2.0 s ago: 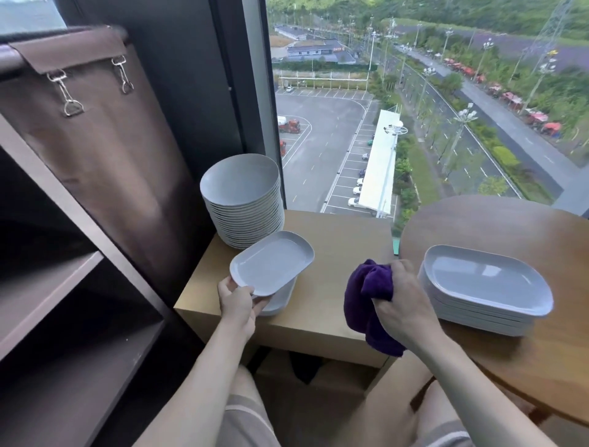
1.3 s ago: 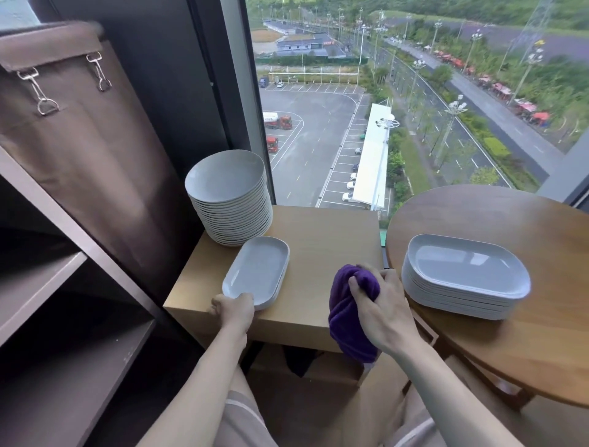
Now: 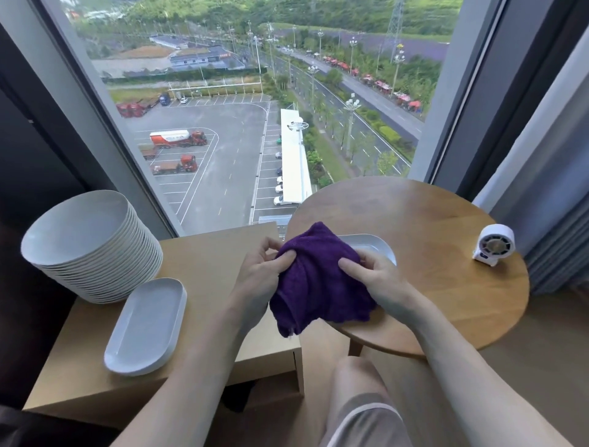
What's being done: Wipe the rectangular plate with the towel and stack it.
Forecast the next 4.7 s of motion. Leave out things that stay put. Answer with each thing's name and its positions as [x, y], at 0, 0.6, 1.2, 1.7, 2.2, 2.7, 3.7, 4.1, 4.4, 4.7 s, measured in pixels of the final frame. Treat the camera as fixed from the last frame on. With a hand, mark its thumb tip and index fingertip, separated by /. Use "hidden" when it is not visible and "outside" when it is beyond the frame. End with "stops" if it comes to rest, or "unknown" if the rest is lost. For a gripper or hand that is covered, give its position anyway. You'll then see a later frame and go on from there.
purple towel: [318, 279] [340, 290] [342, 289] [339, 288] [348, 280] [372, 270] [331, 275] [359, 279] [351, 276] [331, 285]
left hand: [292, 252]/[288, 254] [311, 273]/[304, 258] [309, 274]/[313, 254] [304, 280]/[311, 256] [329, 284]/[319, 265] [298, 263]/[293, 254] [300, 270]/[297, 255] [302, 269]/[297, 254] stops
right hand: [337, 260]/[331, 261] [364, 258]/[357, 254] [368, 278]/[358, 255] [372, 276]/[375, 268] [358, 250]/[356, 242] [364, 225]/[368, 219] [306, 287]/[319, 251] [342, 269]/[337, 243] [326, 256]/[328, 235] [303, 266]/[302, 250]

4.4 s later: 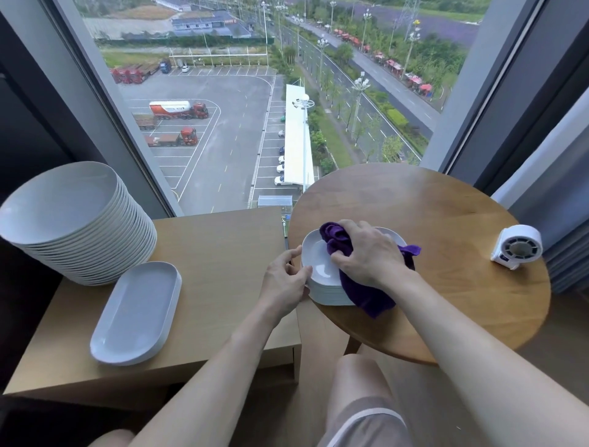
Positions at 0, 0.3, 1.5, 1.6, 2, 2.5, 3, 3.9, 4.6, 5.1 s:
purple towel: [361, 274] [339, 282] [339, 278] [344, 285] [414, 289] [389, 264] [345, 287] [401, 266] [394, 288] [412, 291]
left hand: [308, 263]/[301, 246] [309, 259]/[304, 245] [306, 259]/[307, 246] [305, 259]/[315, 253] [304, 263]/[300, 241] [305, 268]/[299, 248] [305, 259]/[313, 254] [306, 265]/[305, 243] [303, 264]/[312, 247] [300, 265]/[306, 274]
right hand: [335, 250]/[337, 226] [310, 261]/[308, 242] [312, 263]/[307, 240] [316, 271]/[315, 261] [385, 274]/[390, 269] [359, 244]/[368, 234] [311, 264]/[308, 252] [367, 246]/[376, 237] [357, 278]/[359, 266] [395, 259]/[397, 252]

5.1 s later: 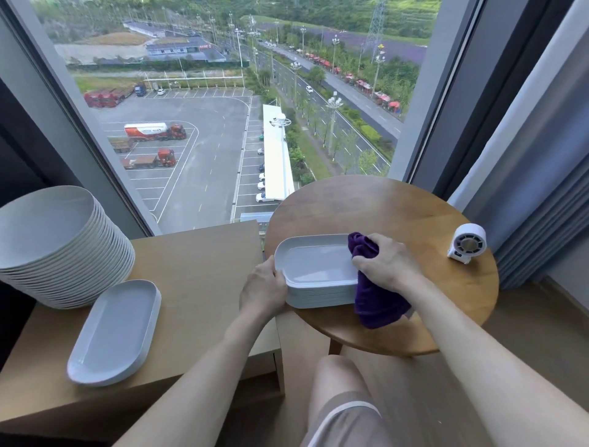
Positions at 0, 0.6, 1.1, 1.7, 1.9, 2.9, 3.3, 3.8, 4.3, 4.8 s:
purple towel: [375, 288] [357, 285] [337, 276] [229, 327] [210, 346] [266, 323] [346, 267] [351, 277] [316, 283] [336, 295]
white rounded rectangular plate: [327, 260] [324, 255] [282, 261] [93, 327] [87, 341] [113, 329] stops
left hand: [275, 272]/[280, 279] [277, 268]/[275, 253] [243, 278]/[234, 258] [84, 367]/[54, 358] [84, 380]/[49, 374] [162, 340]/[167, 330] [271, 262]/[270, 259] [284, 271]/[276, 256] [281, 265]/[276, 254] [283, 270]/[280, 249]
right hand: [359, 259]/[361, 253] [344, 282]/[353, 260] [330, 291]/[334, 261] [221, 335]/[222, 297] [205, 359]/[206, 322] [256, 326]/[260, 292] [338, 257]/[344, 237] [326, 260]/[339, 244] [285, 265]/[283, 246] [307, 285]/[299, 269]

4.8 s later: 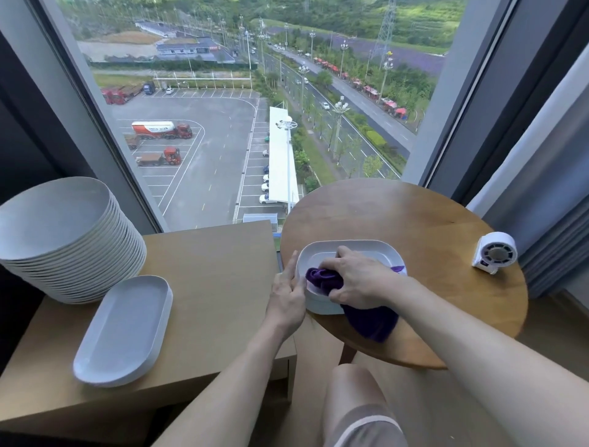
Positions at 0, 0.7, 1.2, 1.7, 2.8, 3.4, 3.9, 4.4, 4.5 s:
purple towel: [359, 302] [381, 280] [344, 293] [409, 300] [352, 292] [402, 288] [339, 281] [406, 300] [420, 294]
right hand: [328, 290]/[319, 273] [350, 259]/[351, 248] [313, 283]/[304, 267] [380, 284]/[367, 270] [323, 288]/[305, 272] [372, 264]/[369, 256] [303, 278]/[301, 259] [374, 288]/[367, 284] [392, 280]/[386, 279]

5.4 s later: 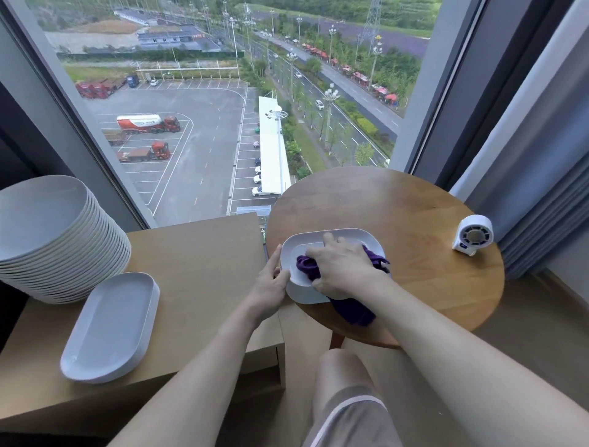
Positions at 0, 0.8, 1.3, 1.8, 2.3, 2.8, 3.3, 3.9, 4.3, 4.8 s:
purple towel: [345, 284] [357, 268] [323, 269] [225, 323] [178, 380] [220, 377] [248, 342] [366, 262] [363, 270] [341, 263]
white rounded rectangular plate: [331, 251] [327, 250] [263, 259] [113, 332] [79, 342] [105, 327] stops
left hand: [287, 269]/[283, 243] [284, 260]/[284, 245] [220, 284]/[213, 269] [85, 384]/[63, 369] [87, 395]/[53, 386] [100, 377]/[76, 376] [149, 313]/[124, 313] [320, 283]/[281, 243] [318, 289]/[281, 239] [319, 292]/[286, 241]
right hand: [315, 277]/[312, 261] [337, 269]/[345, 249] [315, 280]/[316, 247] [212, 325]/[213, 285] [163, 381]/[163, 343] [206, 370]/[205, 335] [238, 339]/[241, 301] [361, 247]/[370, 225] [341, 257]/[358, 237] [300, 261]/[291, 242]

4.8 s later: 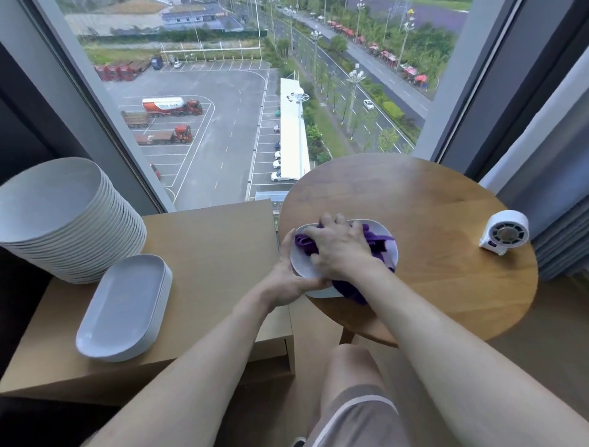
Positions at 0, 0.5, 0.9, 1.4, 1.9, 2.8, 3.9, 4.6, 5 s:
purple towel: [354, 255] [376, 280] [397, 260] [354, 250] [389, 270] [352, 253] [350, 251] [413, 270] [371, 252]
right hand: [311, 251]/[303, 231] [340, 275]/[329, 258] [366, 245]/[371, 235] [308, 249]/[300, 232] [360, 268]/[337, 255] [311, 265]/[297, 252] [304, 250]/[302, 235] [387, 252]/[364, 236] [332, 239]/[323, 229]

